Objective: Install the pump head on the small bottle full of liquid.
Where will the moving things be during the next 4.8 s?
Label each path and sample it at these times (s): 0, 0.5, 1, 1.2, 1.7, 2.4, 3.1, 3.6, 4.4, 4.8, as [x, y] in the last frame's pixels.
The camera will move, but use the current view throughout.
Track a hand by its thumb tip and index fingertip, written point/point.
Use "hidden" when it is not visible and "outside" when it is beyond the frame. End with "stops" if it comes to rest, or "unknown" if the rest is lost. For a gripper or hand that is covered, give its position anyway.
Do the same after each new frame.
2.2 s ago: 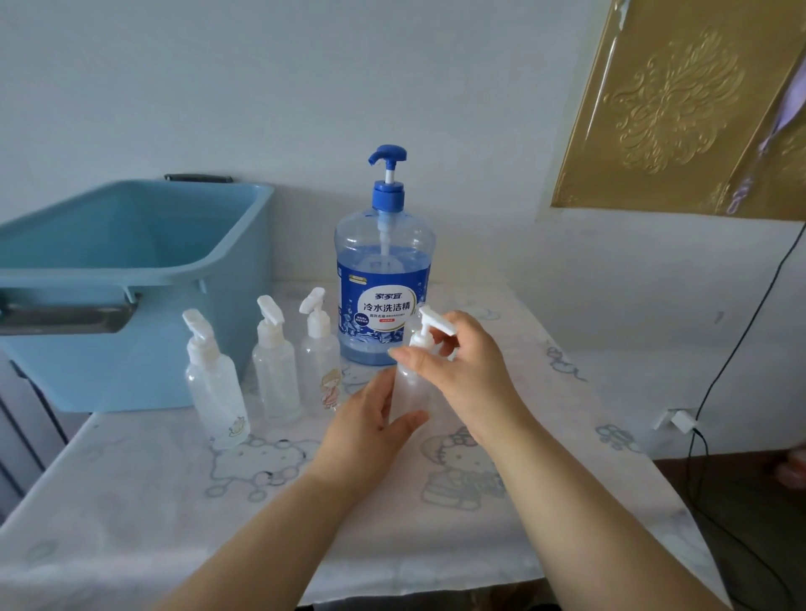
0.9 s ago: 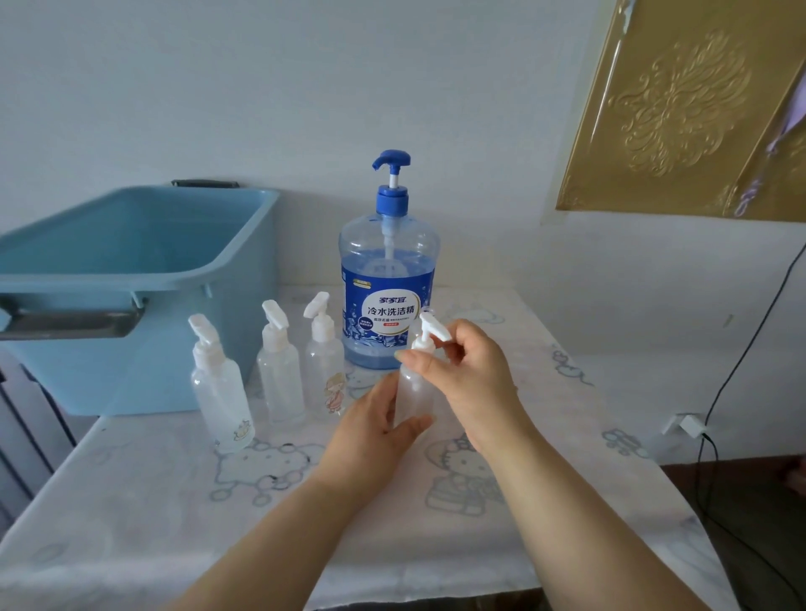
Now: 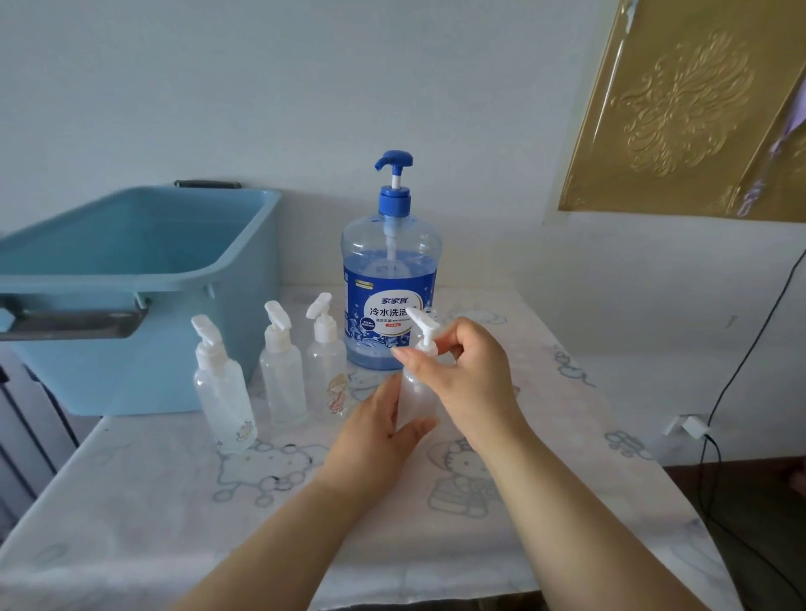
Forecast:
small clear pump bottle: [417, 393] [416, 393] [417, 392] [418, 392] [415, 395] [370, 377] [369, 355] stops
small clear bottle: hidden hidden hidden hidden hidden hidden [422, 353] [427, 355] [441, 380] [442, 387]
white pump head with tube: hidden hidden hidden hidden hidden [472, 361] [472, 361] [473, 357] [499, 248] [476, 240]
left hand: [432, 410]/[407, 413] [432, 408]/[407, 412] [432, 413]/[415, 411] [435, 414]/[416, 412] [433, 410]/[403, 407] [389, 440]/[380, 391] [430, 414]/[410, 355] [443, 387]/[417, 348] [454, 406]/[432, 393] [453, 410]/[431, 399]
right hand: [396, 348]/[430, 353] [387, 358]/[418, 345] [397, 354]/[411, 346] [406, 355]/[413, 350] [398, 346]/[428, 356] [346, 309]/[372, 308] [496, 351]/[488, 320] [489, 362]/[479, 341] [492, 239]/[487, 242] [471, 233]/[470, 232]

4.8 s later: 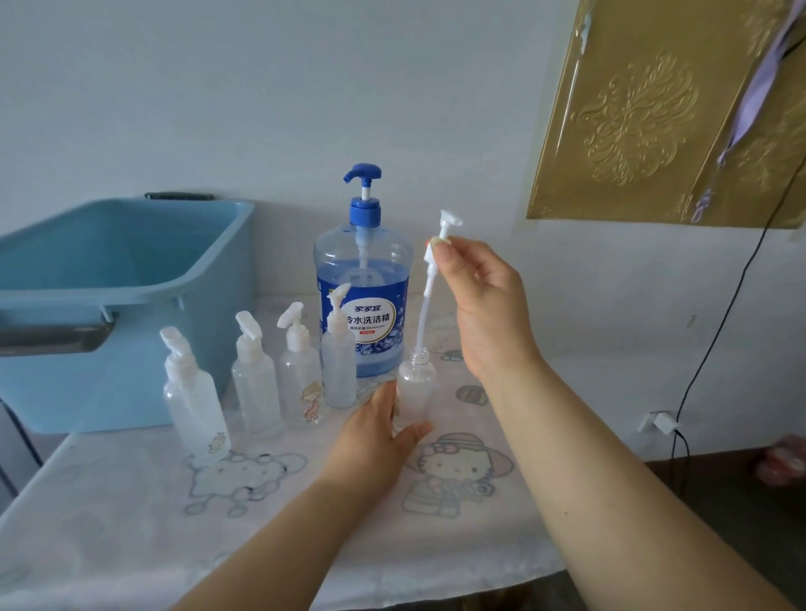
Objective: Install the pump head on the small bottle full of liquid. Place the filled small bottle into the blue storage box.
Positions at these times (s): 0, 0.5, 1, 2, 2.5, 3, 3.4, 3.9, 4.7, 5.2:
white pump head with tube: [437, 249] [423, 340] stops
left hand: [426, 414]/[405, 403] [428, 414]/[402, 409] [428, 415]/[402, 409] [427, 416]/[400, 412] [427, 415]/[400, 410] [428, 414]/[402, 408] [427, 415]/[403, 408] [426, 414]/[401, 408] [425, 416]/[400, 407] [410, 393]/[403, 349]
right hand: [435, 243]/[435, 241] [414, 346]/[407, 342] [406, 347]/[415, 341] [406, 349]/[405, 338] [402, 354]/[419, 342] [403, 353]/[406, 329] [406, 353]/[405, 345] [396, 355]/[419, 355] [403, 351]/[420, 350] [441, 328]/[424, 300]

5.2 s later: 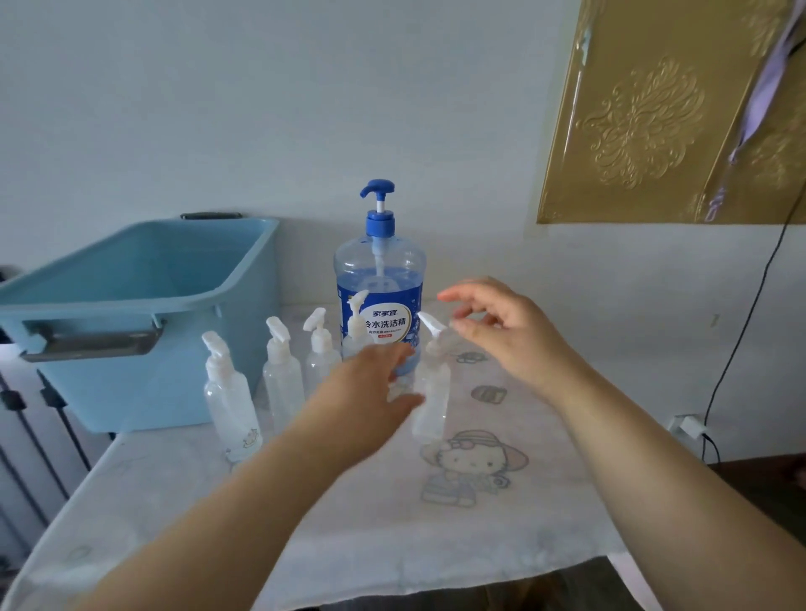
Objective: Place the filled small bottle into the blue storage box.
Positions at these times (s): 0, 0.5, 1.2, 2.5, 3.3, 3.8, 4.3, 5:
small clear pump bottle: [356, 343] [356, 364] [358, 362] [324, 259] [102, 240] [80, 261] [112, 262] [218, 281]
small clear bottle: [431, 397] [431, 398] [400, 437] [362, 262] [207, 271] [161, 310] stops
white pump head with tube: [433, 338] [435, 347] [365, 425] [378, 177] [207, 234] [182, 269] [159, 300] [159, 300]
left hand: [425, 389]/[417, 349] [371, 305]/[345, 301] [373, 298]/[358, 301] [341, 186]/[329, 196] [129, 194]/[131, 209] [130, 218]/[127, 230] [147, 223]/[146, 231] [113, 254]/[131, 241]
right hand: [452, 328]/[436, 302] [432, 335]/[412, 329] [404, 428]/[371, 343] [339, 253]/[345, 238] [225, 205]/[211, 199] [188, 258]/[189, 253] [148, 237]/[154, 231] [234, 258]/[243, 245]

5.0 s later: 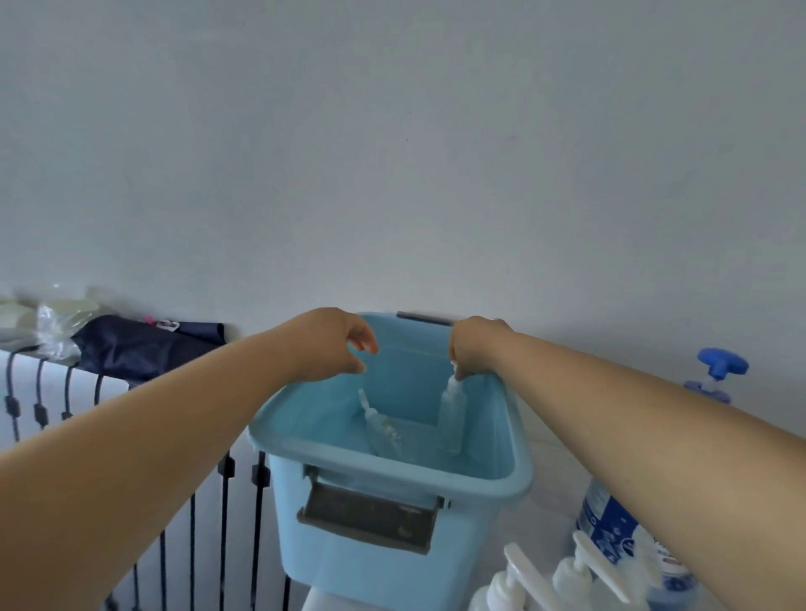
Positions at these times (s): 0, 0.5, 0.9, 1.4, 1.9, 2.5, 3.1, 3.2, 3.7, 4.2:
small clear pump bottle: [573, 583] [573, 583] [573, 583] [573, 583] [573, 583] [573, 583] [573, 583] outside [564, 401] [417, 409]
small clear pump bottle with cartoon sticker: [640, 573] [640, 573] [640, 573] [640, 573] [640, 573] [640, 573] [640, 573] outside [629, 409] [469, 404]
small clear pump bottle: [452, 415] [472, 391] [472, 391] [472, 391] [472, 391] [472, 391] [472, 391] [472, 391] [472, 391] hidden
small clear bottle: [384, 436] [384, 436] [399, 431] [417, 426] [450, 426] [483, 417] [483, 417] [483, 417] [483, 417] hidden
white pump head with tube: [368, 407] [368, 407] [382, 397] [399, 385] [452, 393] [463, 383] [463, 383] [463, 383] [463, 383] hidden
left hand: [362, 365]/[376, 351] [345, 368]/[373, 357] [323, 352]/[371, 346] [328, 364]/[367, 359] [385, 378]/[411, 367] [453, 405]/[476, 394] outside/[629, 556] [607, 587]/[615, 554] [602, 283]/[583, 299] [447, 331]/[438, 333]
right hand: [449, 375]/[454, 358] [389, 400]/[406, 392] [371, 447]/[386, 437] [403, 415]/[400, 402] [444, 384]/[442, 375] [497, 370]/[486, 358] [672, 593]/[620, 551] [655, 582]/[622, 561] [660, 293]/[645, 306] [485, 320]/[481, 332]

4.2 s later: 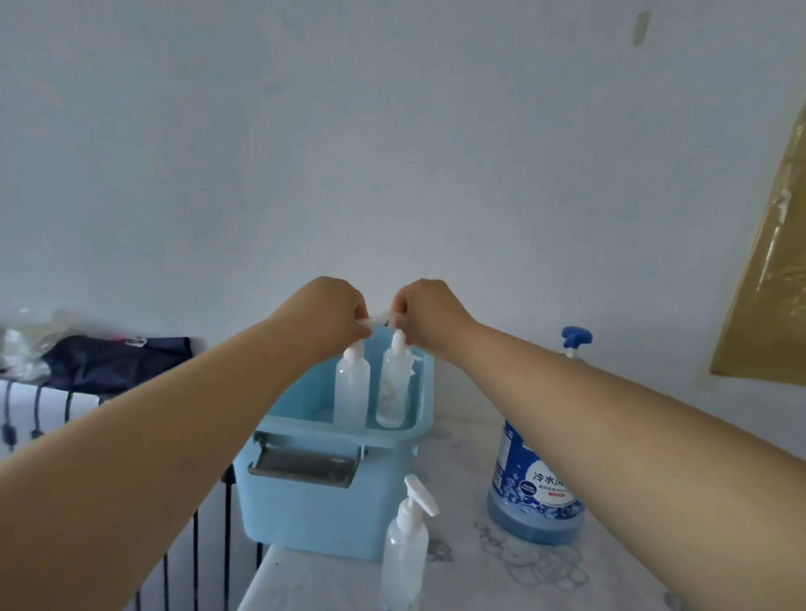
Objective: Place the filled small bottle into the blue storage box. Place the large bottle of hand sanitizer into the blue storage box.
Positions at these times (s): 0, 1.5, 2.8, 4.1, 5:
large blue pump bottle: [539, 466] [539, 466] [539, 466] [539, 466] [536, 447]
small clear pump bottle with low sticker: [404, 558] [404, 558] [402, 356] hidden [388, 423]
small clear pump bottle: [351, 391] [387, 413] hidden hidden [386, 407]
left hand: [366, 324]/[362, 327] [373, 388]/[386, 377] [370, 392]/[342, 445] [435, 397]/[427, 393] [557, 457]/[552, 440]
right hand: [401, 315]/[401, 325] [410, 361]/[403, 359] [387, 272]/[385, 272] [474, 394]/[457, 377] [553, 458]/[575, 424]

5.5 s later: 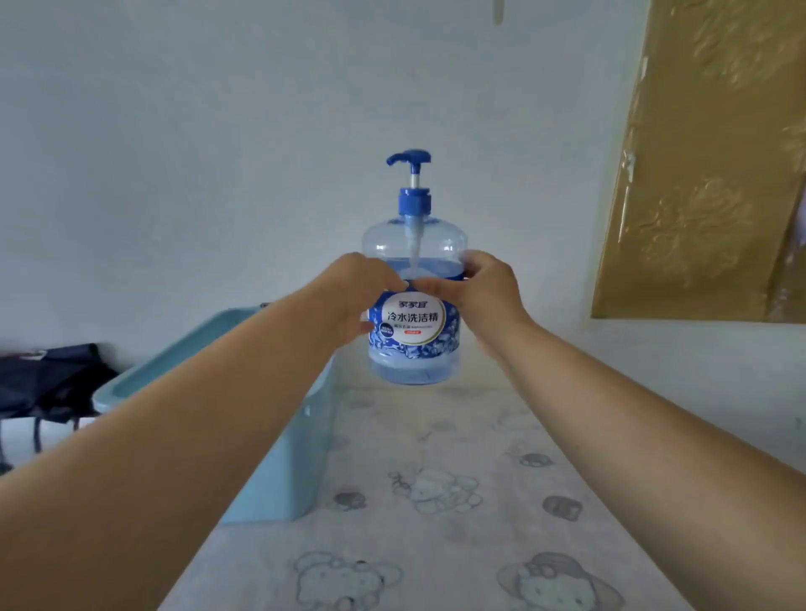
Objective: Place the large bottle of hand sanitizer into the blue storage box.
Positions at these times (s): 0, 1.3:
large blue pump bottle: [414, 296] [248, 338]
left hand: [399, 292]/[399, 279] [211, 336]/[217, 318]
right hand: [409, 287]/[430, 275] [253, 336]/[271, 303]

